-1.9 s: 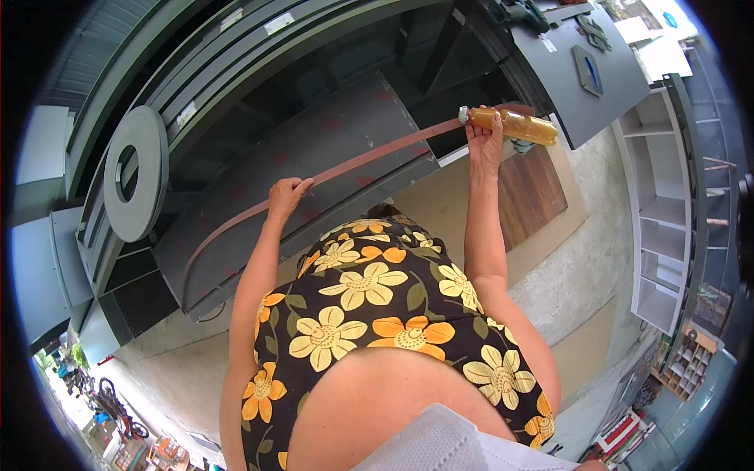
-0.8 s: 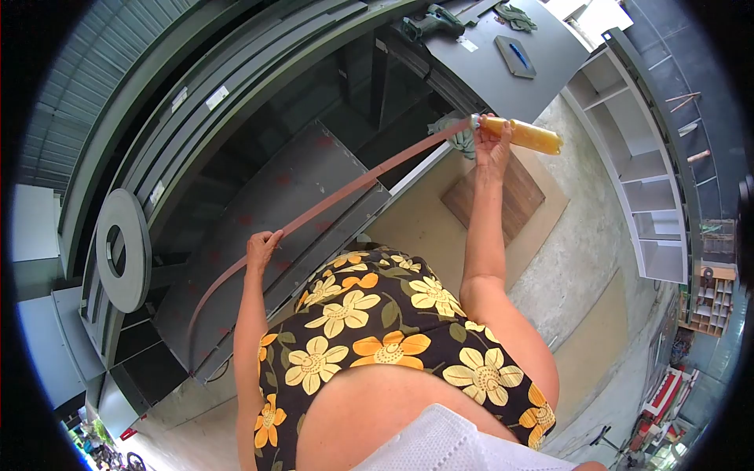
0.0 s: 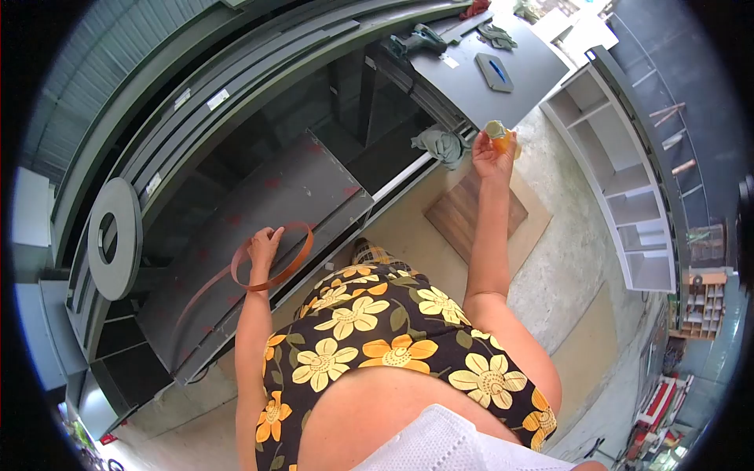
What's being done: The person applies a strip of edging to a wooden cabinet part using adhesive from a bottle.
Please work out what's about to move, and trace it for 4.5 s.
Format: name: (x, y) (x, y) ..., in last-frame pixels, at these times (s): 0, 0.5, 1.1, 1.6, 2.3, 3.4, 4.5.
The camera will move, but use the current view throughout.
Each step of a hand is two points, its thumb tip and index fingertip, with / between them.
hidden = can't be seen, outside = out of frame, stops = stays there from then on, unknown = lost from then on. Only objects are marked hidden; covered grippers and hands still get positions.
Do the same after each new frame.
clear bottle of amber adhesive: (502, 139) (474, 63) (478, 48) (477, 57) stops
long orange-brown edging strip: (269, 239) (274, 219) (270, 220) (271, 208) (271, 212) (331, 195) (344, 185)
left hand: (282, 228)/(274, 237) (284, 211)/(275, 221) (283, 210)/(273, 220) (287, 194)/(277, 204) (318, 169)/(298, 164) (220, 259)/(233, 268) (215, 309)/(209, 315)
right hand: (516, 133)/(499, 129) (491, 60)/(473, 54) (490, 57)/(481, 41) (467, 61)/(442, 53) (323, 151)/(315, 153) (482, 58)/(483, 79) (450, 66)/(453, 79)

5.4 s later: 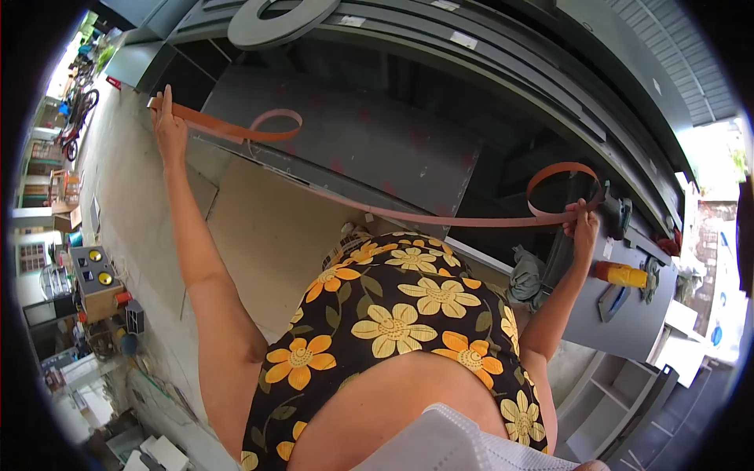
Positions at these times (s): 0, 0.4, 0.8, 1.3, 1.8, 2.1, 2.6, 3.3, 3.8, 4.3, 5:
long orange-brown edging strip: (359, 207) (352, 193) (343, 205) (290, 189) (240, 103) (300, 113) (318, 106) (355, 138) (382, 141) (402, 150) (380, 172)
left hand: (169, 115)/(167, 85) (142, 123)/(130, 109) (142, 101)/(123, 99) (149, 82)/(136, 83) (127, 75)/(117, 82) (158, 120)/(170, 124) (218, 116)/(223, 117) (342, 119)/(351, 138) (354, 118)/(356, 124) (328, 108)/(331, 111) (267, 120)/(273, 119)
right hand: (584, 200)/(570, 209) (548, 202)/(538, 207) (543, 220)/(533, 225) (552, 218)/(537, 222) (530, 202)/(518, 194) (456, 182)/(457, 177) (433, 173)/(445, 165) (429, 206)/(432, 192) (444, 208)/(447, 186) (469, 218)/(469, 202) (482, 241)/(479, 236)

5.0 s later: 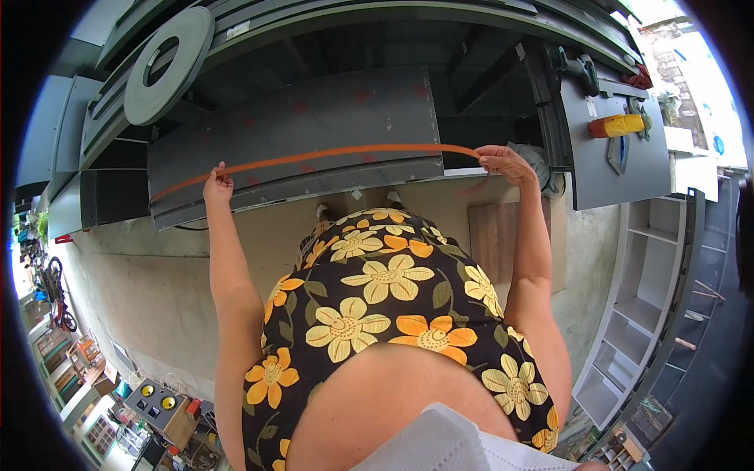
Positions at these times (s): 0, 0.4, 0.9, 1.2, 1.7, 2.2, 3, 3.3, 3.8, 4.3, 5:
long orange-brown edging strip: (348, 150) (332, 172) (322, 172) (315, 174) (294, 176) (309, 174) stops
left hand: (212, 171)/(217, 166) (212, 186)/(215, 182) (215, 189)/(216, 187) (220, 188)/(219, 191) (336, 165)/(334, 150) (372, 170)/(367, 163) (347, 169)/(338, 163) (337, 170)/(328, 163) (335, 170)/(325, 165) (334, 173)/(326, 163) (345, 177)/(341, 166)
right hand: (480, 159)/(474, 155) (456, 165)/(452, 158) (432, 163)/(432, 156) (425, 162)/(426, 154) (414, 165)/(417, 158) (416, 169)/(422, 162) (445, 161)/(449, 158) (437, 158)/(444, 155) (438, 160)/(442, 159) stops

